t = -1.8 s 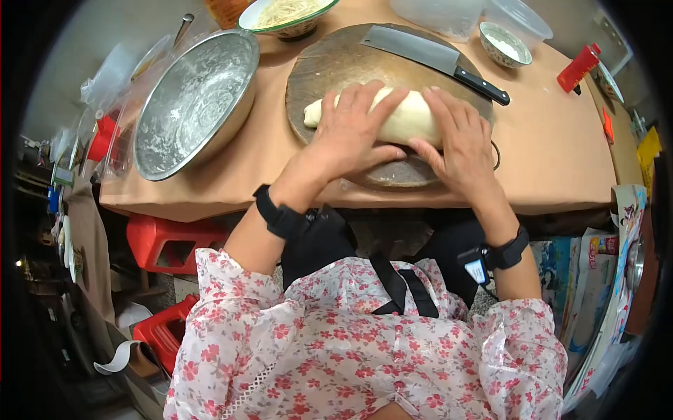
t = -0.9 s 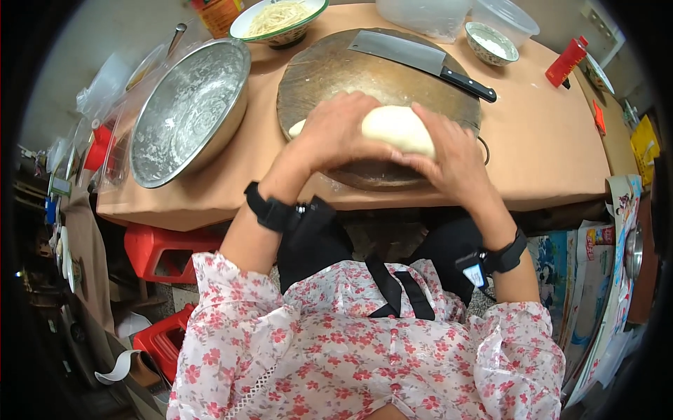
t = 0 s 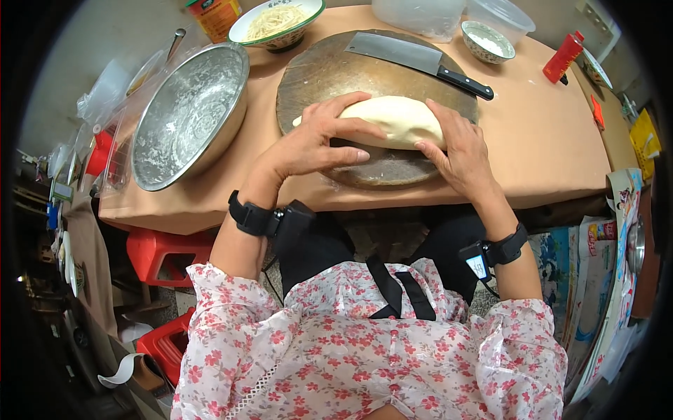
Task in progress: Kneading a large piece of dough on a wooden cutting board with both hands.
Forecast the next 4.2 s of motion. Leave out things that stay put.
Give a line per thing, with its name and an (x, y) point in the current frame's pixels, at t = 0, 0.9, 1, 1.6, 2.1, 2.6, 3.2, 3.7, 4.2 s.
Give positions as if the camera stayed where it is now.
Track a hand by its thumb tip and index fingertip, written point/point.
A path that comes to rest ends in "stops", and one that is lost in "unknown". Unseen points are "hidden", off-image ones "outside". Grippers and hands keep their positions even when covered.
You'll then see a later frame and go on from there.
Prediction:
large log of pale dough: (379, 121) (382, 152) (381, 144) (377, 98) (375, 154) (375, 91) (371, 120) (374, 112) (375, 112)
left hand: (361, 158)/(375, 141) (357, 170)/(368, 122) (360, 155)/(363, 115) (393, 120)/(386, 67) (377, 196)/(379, 138) (383, 120)/(380, 69) (386, 151)/(380, 96) (383, 135)/(375, 87) (384, 136)/(379, 89)
right hand: (417, 144)/(431, 102) (421, 187)/(429, 135) (422, 171)/(430, 127) (401, 94)/(404, 77) (399, 192)/(405, 139) (390, 103)/(404, 68) (398, 149)/(411, 102) (397, 134)/(413, 94) (396, 134)/(414, 94)

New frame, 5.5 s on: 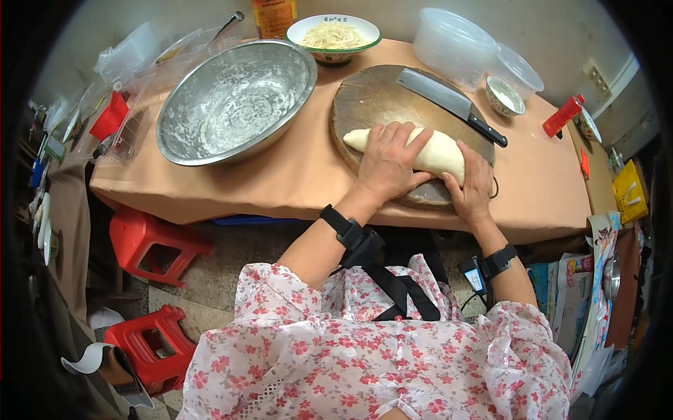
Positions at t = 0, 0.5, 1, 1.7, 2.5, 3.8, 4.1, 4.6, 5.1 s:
right hand: (442, 175)/(460, 143) (437, 175)/(456, 144) (439, 174)/(457, 143) (455, 180)/(471, 148) (452, 177)/(468, 146) (445, 178)/(462, 147) (444, 180)/(461, 148) unknown

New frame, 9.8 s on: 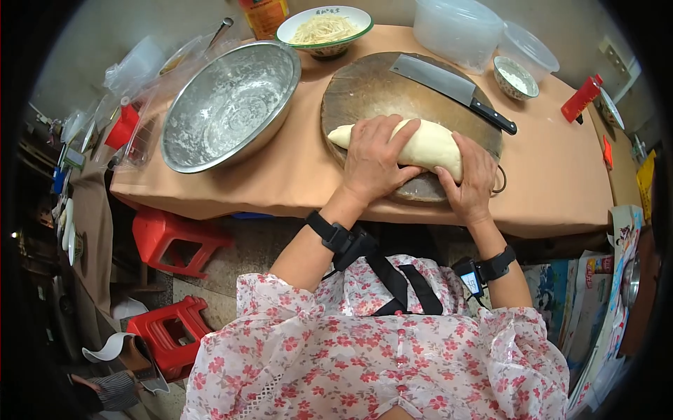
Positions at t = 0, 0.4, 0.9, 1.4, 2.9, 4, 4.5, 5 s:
left hand: (416, 168)/(418, 124) (411, 171)/(415, 123) (373, 157)/(366, 119) (376, 126)/(361, 116) (418, 169)/(413, 119) stops
right hand: (437, 169)/(456, 135) (436, 170)/(455, 135) (448, 178)/(467, 138) (470, 137)/(473, 128) (433, 160)/(445, 127) stops

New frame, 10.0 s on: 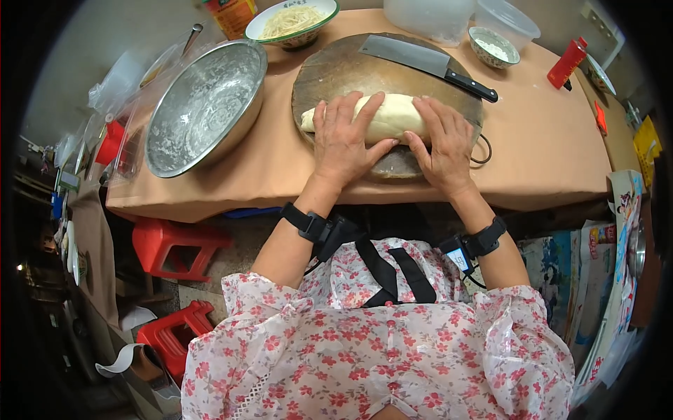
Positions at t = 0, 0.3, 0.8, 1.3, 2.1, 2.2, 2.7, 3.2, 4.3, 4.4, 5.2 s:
right hand: (407, 135)/(417, 102) (408, 135)/(418, 101) (408, 135)/(418, 102) (407, 121)/(415, 91) (408, 125)/(416, 94) (407, 126)/(416, 94) (406, 130)/(415, 98) (407, 135)/(416, 99) (398, 137)/(411, 88) (398, 137)/(411, 88) (412, 134)/(421, 94)

